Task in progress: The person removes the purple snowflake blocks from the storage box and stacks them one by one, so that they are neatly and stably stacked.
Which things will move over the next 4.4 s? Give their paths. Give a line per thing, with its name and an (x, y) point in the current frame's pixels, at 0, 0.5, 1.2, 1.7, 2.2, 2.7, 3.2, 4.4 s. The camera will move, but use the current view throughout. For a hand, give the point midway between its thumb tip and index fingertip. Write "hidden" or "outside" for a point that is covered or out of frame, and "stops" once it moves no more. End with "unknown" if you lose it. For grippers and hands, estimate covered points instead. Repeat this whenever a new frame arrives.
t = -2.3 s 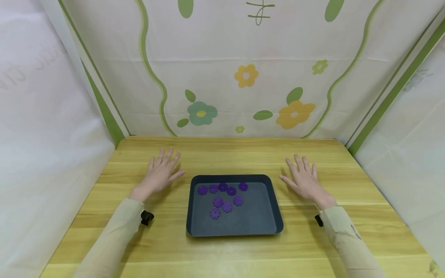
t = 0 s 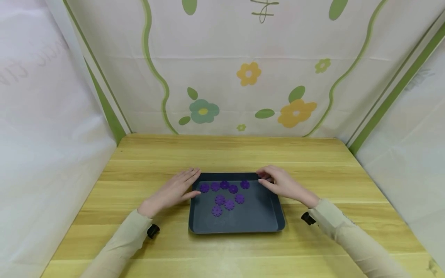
purple snowflake block: (245, 185) (245, 185) (245, 184) (246, 189) (245, 188) (245, 189) (245, 189) (254, 183)
right hand: (258, 179) (254, 183) (249, 188) (249, 191) (246, 191) (246, 191) (246, 192) (257, 186)

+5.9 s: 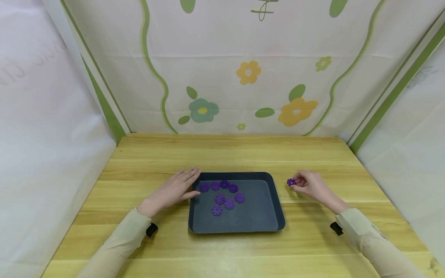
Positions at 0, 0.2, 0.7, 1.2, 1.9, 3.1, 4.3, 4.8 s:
right hand: (295, 186) (296, 186) (300, 188) (301, 189) (300, 189) (284, 181) (255, 191) (249, 198)

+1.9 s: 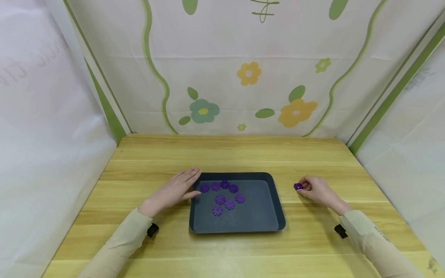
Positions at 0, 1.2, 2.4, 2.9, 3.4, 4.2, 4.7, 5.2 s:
right hand: (300, 189) (284, 181) (255, 191) (249, 198) (246, 200) (241, 200) stops

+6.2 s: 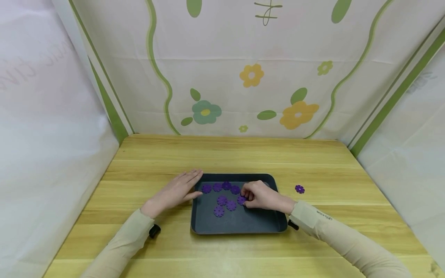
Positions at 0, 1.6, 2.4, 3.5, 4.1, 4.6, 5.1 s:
purple snowflake block: (242, 201) (264, 189) (281, 185) (298, 185) stops
right hand: (242, 203) (267, 192) (285, 189) (302, 189) stops

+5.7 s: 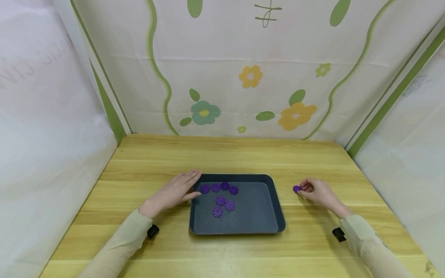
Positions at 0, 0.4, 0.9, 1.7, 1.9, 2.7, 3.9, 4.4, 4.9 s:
right hand: (301, 192) (297, 187) (283, 183) (265, 182) (261, 183) (245, 189) (235, 192) stops

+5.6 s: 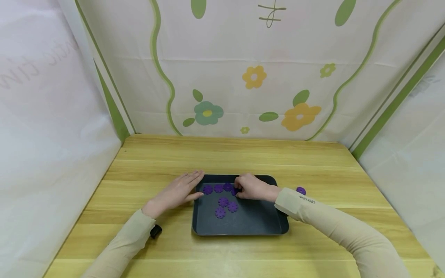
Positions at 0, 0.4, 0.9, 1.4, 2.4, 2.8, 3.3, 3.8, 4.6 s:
purple snowflake block: (236, 192) (235, 192) (236, 193) (236, 193) (238, 194) (246, 192) (256, 187) (269, 180) (286, 181)
right hand: (236, 194) (236, 194) (238, 194) (238, 195) (241, 194) (249, 193) (260, 189) (273, 183) (290, 184)

